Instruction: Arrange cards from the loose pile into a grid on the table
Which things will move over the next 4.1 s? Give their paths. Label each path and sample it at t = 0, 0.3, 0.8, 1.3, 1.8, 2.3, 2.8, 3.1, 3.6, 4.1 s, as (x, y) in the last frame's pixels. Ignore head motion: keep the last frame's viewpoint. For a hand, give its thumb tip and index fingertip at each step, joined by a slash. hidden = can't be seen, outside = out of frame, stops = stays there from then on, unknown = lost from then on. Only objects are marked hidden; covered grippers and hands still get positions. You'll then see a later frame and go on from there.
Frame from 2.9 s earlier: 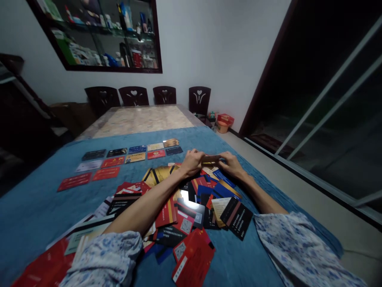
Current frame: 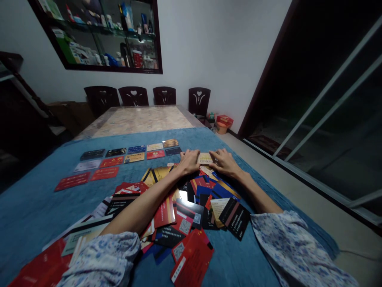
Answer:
cream card with printed text: (205, 158) (205, 159) (201, 160) (192, 160) (175, 154) (157, 149) (151, 146) (151, 146) stops
left hand: (199, 163)/(200, 156) (198, 165)/(199, 157) (194, 166)/(195, 160) (185, 166)/(185, 163) (168, 161)/(168, 159) (153, 157)/(153, 155) (148, 153)/(149, 152) (147, 153)/(148, 152) (148, 153)/(149, 153) (152, 150)/(152, 149)
right hand: (210, 163)/(208, 153) (209, 165)/(208, 157) (206, 166)/(204, 157) (198, 166)/(196, 158) (182, 161)/(181, 156) (168, 154)/(166, 150) (162, 150)/(161, 148) (162, 150)/(161, 149) (163, 150)/(162, 149) (163, 147)/(162, 145)

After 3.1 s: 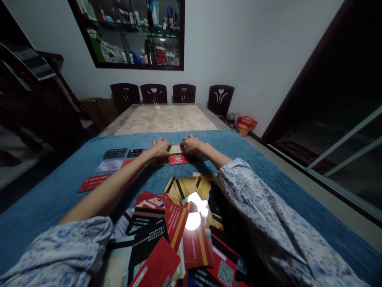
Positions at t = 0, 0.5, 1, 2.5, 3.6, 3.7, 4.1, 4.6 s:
left hand: (168, 155)/(169, 154) (169, 155)/(170, 155) (173, 152)/(173, 151) (189, 151)/(191, 148) (222, 170)/(229, 165) (229, 174)/(236, 169) (247, 187)/(251, 189) (255, 189)/(256, 190)
right hand: (184, 153)/(183, 151) (185, 153)/(184, 152) (185, 150)/(184, 147) (202, 149)/(196, 146) (240, 167)/(232, 164) (245, 170)/(237, 167) (256, 176)/(248, 172) (258, 182)/(246, 178)

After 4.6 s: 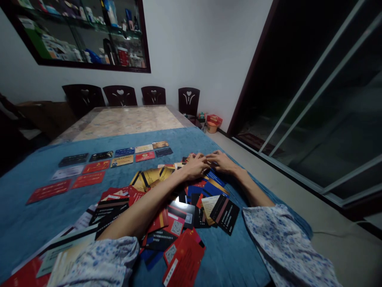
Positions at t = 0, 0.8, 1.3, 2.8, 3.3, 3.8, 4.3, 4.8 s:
cream card with printed text: hidden (203, 161) (203, 162) (201, 158) (202, 159) (201, 160) (196, 161) (188, 160)
left hand: (207, 171)/(209, 172) (204, 169)/(199, 169) (201, 167)/(199, 169) (195, 163)/(197, 156) (196, 165)/(196, 158) (194, 166)/(195, 161) (189, 168)/(188, 164) (180, 167)/(179, 164)
right hand: (211, 166)/(204, 165) (206, 166)/(201, 160) (205, 166)/(201, 163) (206, 164)/(202, 152) (206, 164)/(202, 154) (205, 165)/(202, 156) (200, 168)/(195, 158) (192, 167)/(189, 157)

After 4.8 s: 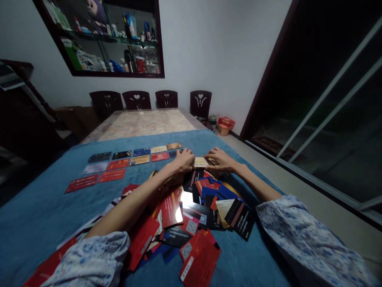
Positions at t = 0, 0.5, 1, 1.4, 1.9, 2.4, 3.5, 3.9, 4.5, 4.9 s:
cream card with printed text: (201, 162) (186, 159) (172, 154) (162, 151) (158, 149) (158, 149) (159, 150) (162, 149) (158, 149) (158, 149)
left hand: (193, 168)/(192, 165) (179, 165)/(179, 163) (164, 162)/(166, 160) (156, 158)/(158, 155) (152, 155)/(152, 154) (152, 155)/(152, 155) (153, 154)/(156, 154) (156, 152)/(159, 151) (170, 156)/(174, 157) (181, 160)/(187, 160)
right hand: (205, 168)/(202, 158) (193, 164)/(192, 159) (179, 162)/(180, 156) (171, 156)/(169, 152) (166, 154)/(165, 151) (166, 151)/(164, 150) (166, 151)/(165, 150) (172, 149)/(169, 148) (188, 151)/(186, 153) (202, 156)/(200, 158)

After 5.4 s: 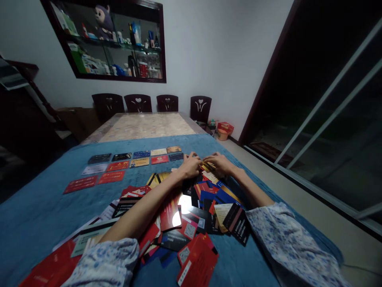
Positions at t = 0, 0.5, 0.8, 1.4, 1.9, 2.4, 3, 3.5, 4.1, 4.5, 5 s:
gold card: (206, 165) (203, 166) (201, 165) (199, 165) (200, 164) (200, 161) (198, 161) (197, 160) (198, 159) (198, 159) (193, 156)
left hand: (199, 169)/(202, 170) (197, 170)/(200, 172) (199, 167)/(198, 171) (201, 170)/(196, 171) (199, 169)/(195, 171) (194, 160)/(194, 165) (190, 161)/(195, 158) (190, 163)/(194, 159) (193, 164)/(194, 158) (193, 163)/(193, 158) (187, 161)/(187, 157)
right hand: (213, 168)/(203, 164) (210, 167)/(199, 164) (203, 165)/(200, 164) (208, 167)/(201, 165) (206, 167)/(201, 165) (206, 160)/(202, 161) (207, 161)/(201, 156) (206, 164)/(200, 156) (203, 165)/(200, 155) (202, 165)/(200, 156) (200, 160)/(197, 154)

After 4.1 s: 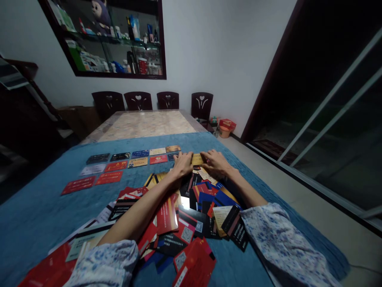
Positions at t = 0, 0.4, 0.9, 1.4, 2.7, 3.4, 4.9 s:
gold card: (198, 159) (198, 159) (192, 155) (182, 149) (173, 147) stops
left hand: (192, 164)/(193, 158) (193, 163)/(193, 158) (186, 161)/(187, 157) (176, 155)/(177, 152) (167, 153)/(170, 150) (167, 153)/(169, 152) (185, 160)/(191, 154)
right hand: (203, 165)/(200, 154) (202, 165)/(200, 156) (199, 160)/(197, 153) (189, 154)/(188, 150) (182, 151)/(179, 149) (181, 151)/(177, 149) (208, 157)/(204, 153)

